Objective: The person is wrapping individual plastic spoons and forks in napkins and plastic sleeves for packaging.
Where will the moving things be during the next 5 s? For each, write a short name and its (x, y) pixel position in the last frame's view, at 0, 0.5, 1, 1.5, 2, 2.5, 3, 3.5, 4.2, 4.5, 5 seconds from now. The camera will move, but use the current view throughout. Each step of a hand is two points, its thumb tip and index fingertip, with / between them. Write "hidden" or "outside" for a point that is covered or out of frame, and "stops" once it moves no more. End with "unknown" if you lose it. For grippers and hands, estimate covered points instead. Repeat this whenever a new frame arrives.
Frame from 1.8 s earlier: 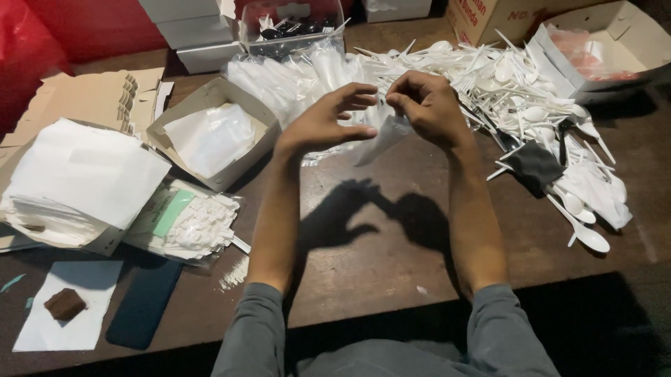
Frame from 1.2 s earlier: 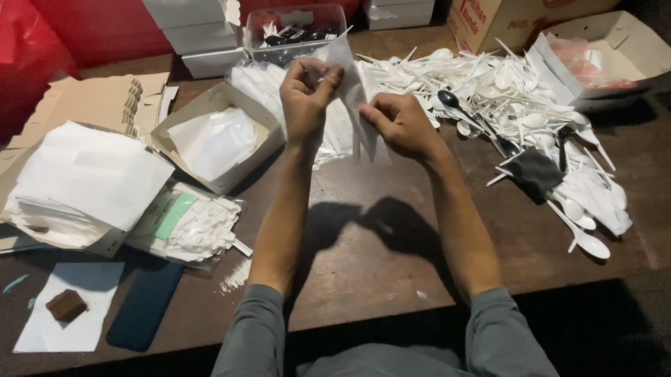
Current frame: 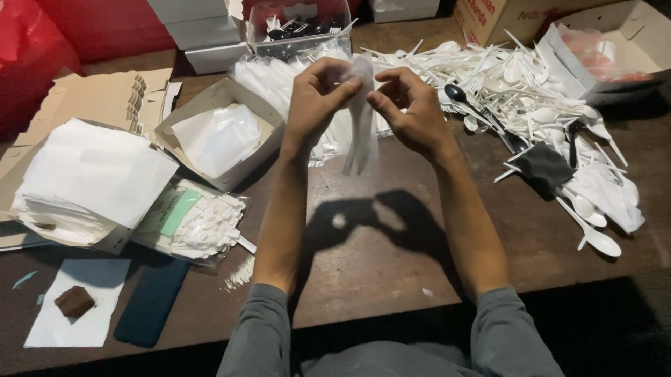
clear plastic sleeve with wrapped cutlery: (361, 117) (386, 132) (388, 128) (391, 130) (386, 131) (382, 120) (387, 137) (421, 131) (375, 137) (369, 143) (361, 140)
left hand: (361, 81)/(354, 75) (384, 102)/(373, 96) (374, 91)/(375, 81) (361, 95)/(370, 83) (357, 93)/(364, 90) (363, 91)/(362, 76) (383, 101)/(385, 95) (340, 109)/(341, 101) (382, 104)/(381, 102) (370, 104)/(369, 104) (369, 106)/(368, 104)
right hand: (369, 96)/(375, 85) (391, 84)/(389, 93) (398, 85)/(395, 84) (404, 87)/(394, 79) (412, 94)/(397, 85) (401, 87)/(399, 74) (398, 104)/(383, 96) (446, 93)/(431, 78) (380, 105)/(377, 93) (397, 106)/(395, 105) (374, 109)/(372, 104)

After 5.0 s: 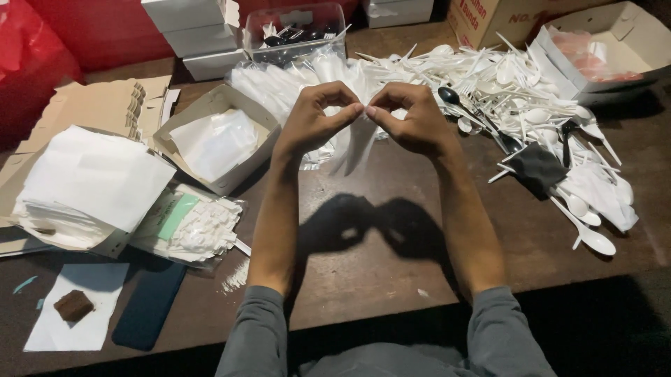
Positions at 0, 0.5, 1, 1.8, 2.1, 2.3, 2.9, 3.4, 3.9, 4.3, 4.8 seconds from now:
clear plastic sleeve with wrapped cutlery: (355, 141) (364, 135) (366, 129) (277, 100) (275, 102) (276, 102) hidden hidden hidden hidden hidden
left hand: (363, 108)/(362, 106) (365, 102)/(363, 102) (346, 80)/(347, 84) (252, 77)/(232, 74) (268, 113)/(259, 103) (284, 121)/(275, 112) (287, 113)/(273, 106) (423, 114)/(423, 109) (510, 104)/(517, 92) (505, 113)/(511, 104) (478, 140)/(500, 120)
right hand: (367, 111)/(366, 106) (381, 96)/(379, 97) (348, 101)/(370, 73) (305, 119)/(294, 106) (276, 91)/(271, 84) (269, 88)/(271, 85) (294, 81)/(299, 71) (463, 125)/(466, 126) (515, 134)/(517, 137) (541, 129)/(542, 132) (528, 122)/(552, 107)

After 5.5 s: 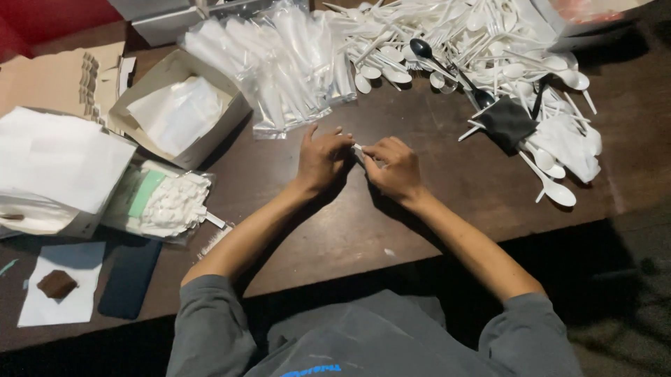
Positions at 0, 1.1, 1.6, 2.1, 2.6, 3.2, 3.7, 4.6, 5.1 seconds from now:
white plastic fork: hidden hidden hidden hidden (441, 81) (350, 151) (353, 150) stops
white paper napkin: (63, 160) (63, 160) (63, 160) (63, 160) (63, 160) (63, 160) (63, 160) (63, 160) (46, 155)
left hand: (346, 154)/(354, 144) (424, 68)/(433, 59) (441, 30)/(437, 20) (427, 13)/(423, 12) (426, 109)/(426, 103) (337, 135)/(337, 124) (341, 141)/(340, 124) (65, 175)/(53, 170) (29, 187)/(22, 182)
right hand: (367, 153)/(362, 151) (441, 105)/(448, 106) (450, 105)/(456, 105) (444, 106)/(451, 104) (429, 85)/(445, 81) (347, 156)/(351, 156) (353, 158)/(357, 155) (155, 179)/(152, 150) (81, 201)/(82, 174)

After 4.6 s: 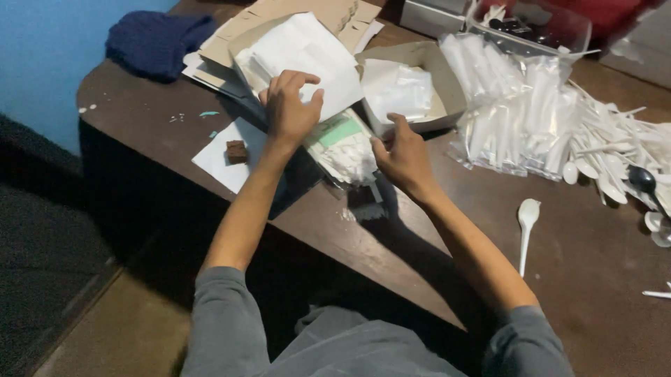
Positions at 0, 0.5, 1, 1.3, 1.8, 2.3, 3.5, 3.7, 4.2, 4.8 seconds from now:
white paper napkin: (309, 65) (306, 67) (452, 135) (518, 192) (486, 213) (497, 217) (529, 242) (529, 242) (530, 243) (531, 247)
left hand: (320, 93)/(318, 85) (293, 85)/(292, 78) (433, 104)/(432, 87) (504, 171)/(509, 158) (470, 195)/(472, 181) (477, 191)/(481, 180) (496, 215)/(508, 186) (496, 207)/(511, 189) (513, 234)/(514, 231) (510, 239)/(511, 234)
right hand: (375, 140)/(387, 117) (323, 121)/(333, 101) (489, 147)/(492, 143) (567, 207)/(582, 199) (528, 239)/(538, 233) (547, 244)/(559, 226) (548, 239)/(550, 232) (535, 240)/(535, 234) (527, 242)/(525, 237) (551, 225)/(566, 217)

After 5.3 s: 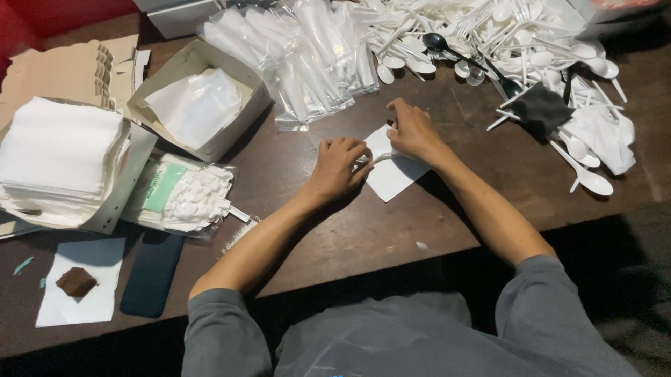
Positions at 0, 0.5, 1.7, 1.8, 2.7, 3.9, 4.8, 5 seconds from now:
white paper napkin: (392, 163) (392, 166) (383, 174) (383, 174) (387, 177) (388, 172) (383, 162) (382, 163)
left hand: (371, 166)/(369, 158) (371, 166)/(370, 159) (369, 167)/(368, 164) (370, 168)/(368, 165) (379, 162)/(381, 153) (381, 164)/(385, 145) (387, 142)/(389, 140) (388, 155)/(388, 148)
right hand: (390, 133)/(389, 109) (389, 138)/(386, 132) (384, 160)/(382, 146) (385, 157)/(382, 144) (388, 160)/(387, 155) (393, 161)/(395, 152) (397, 153)/(390, 148) (396, 155)/(391, 153)

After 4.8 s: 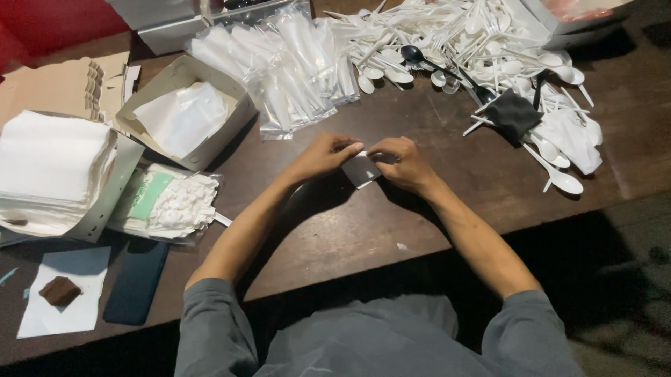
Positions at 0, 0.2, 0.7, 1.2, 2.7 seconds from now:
left hand: (363, 148)/(366, 147) (364, 161)/(366, 155) (363, 165)/(364, 150) (360, 168)/(361, 157) (360, 162)/(359, 151)

